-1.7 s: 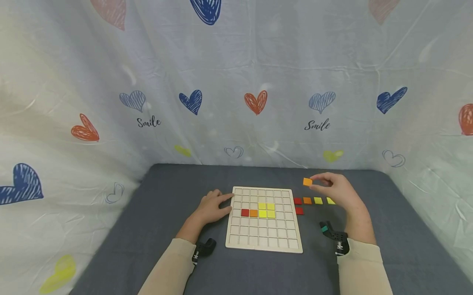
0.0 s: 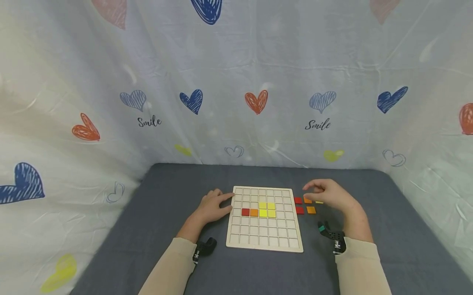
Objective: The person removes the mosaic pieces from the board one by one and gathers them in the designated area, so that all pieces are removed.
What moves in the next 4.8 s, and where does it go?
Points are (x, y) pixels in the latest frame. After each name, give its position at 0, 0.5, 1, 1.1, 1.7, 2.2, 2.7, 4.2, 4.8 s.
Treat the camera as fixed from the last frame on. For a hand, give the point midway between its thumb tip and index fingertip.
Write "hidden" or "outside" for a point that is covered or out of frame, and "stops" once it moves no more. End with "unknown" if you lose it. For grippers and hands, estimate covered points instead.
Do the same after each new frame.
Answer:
yellow square tile: (263, 206) (263, 206) (263, 206) (262, 206) (263, 204) (268, 197) (289, 187) (322, 210) (322, 210)
right hand: (302, 194) (275, 197) (263, 207) (263, 207) (263, 205) (269, 199) (292, 189) (326, 211) (317, 197)

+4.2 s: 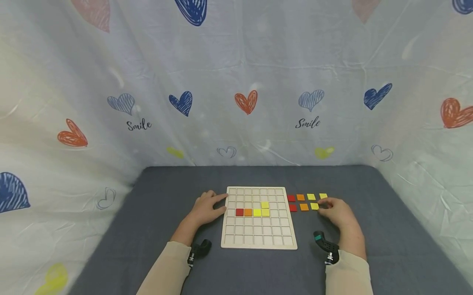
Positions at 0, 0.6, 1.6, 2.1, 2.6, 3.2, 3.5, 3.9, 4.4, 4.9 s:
yellow square tile: (265, 205) (265, 205) (265, 205) (264, 205) (264, 202) (274, 187) (286, 182) (308, 181) (328, 195) (327, 205)
right hand: (319, 207) (310, 194) (266, 200) (264, 206) (264, 202) (275, 189) (288, 185) (310, 183) (332, 197) (332, 207)

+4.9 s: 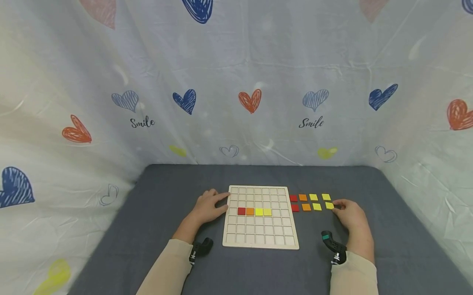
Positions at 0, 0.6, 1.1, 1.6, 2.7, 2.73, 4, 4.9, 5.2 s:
red square tile: (242, 211) (242, 211) (242, 211) (242, 211) (241, 211) (241, 211) (268, 186) (298, 197) (298, 214)
right hand: (334, 207) (323, 191) (293, 185) (264, 191) (242, 213) (242, 213) (270, 189) (300, 200) (300, 215)

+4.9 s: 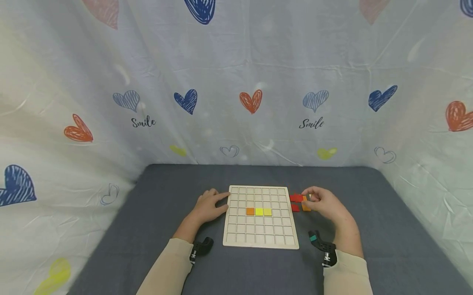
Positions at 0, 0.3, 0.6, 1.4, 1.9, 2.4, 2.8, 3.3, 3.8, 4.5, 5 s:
red square tile: (299, 197) (298, 214) (298, 218) stops
orange square tile: (251, 211) (251, 211) (251, 211) (251, 211) (251, 211) (251, 211) (250, 211) (250, 211) (251, 203) (274, 188) (295, 188)
right hand: (300, 200) (300, 215) (300, 219) (290, 195) (262, 197) (248, 210) (251, 214) (251, 213) (251, 205) (275, 190) (296, 189)

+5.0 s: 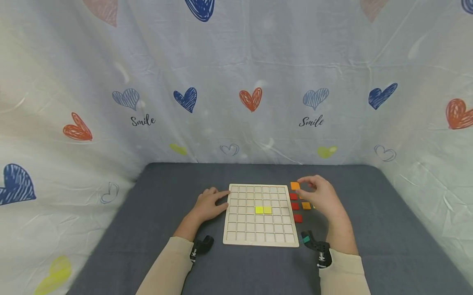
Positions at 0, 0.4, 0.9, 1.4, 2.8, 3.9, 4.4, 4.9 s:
orange square tile: (295, 186) (309, 198) (308, 217) stops
yellow square tile: (259, 210) (259, 210) (259, 210) (259, 210) (259, 209) (261, 201) (272, 193) (292, 189)
right hand: (296, 188) (308, 200) (311, 218) (308, 208) (260, 211) (263, 203) (275, 194) (294, 190)

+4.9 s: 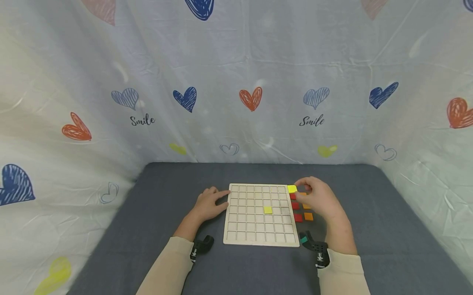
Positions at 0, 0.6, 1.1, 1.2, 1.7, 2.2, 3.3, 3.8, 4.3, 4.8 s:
yellow square tile: (292, 188) (320, 201) (320, 214) stops
yellow square tile: (268, 210) (268, 210) (268, 210) (268, 210) (268, 210) (268, 210) (267, 210) (267, 207) (275, 195) (304, 190)
right hand: (294, 190) (321, 203) (322, 216) (322, 216) (323, 212) (306, 196) (276, 214) (268, 209) (277, 195) (306, 192)

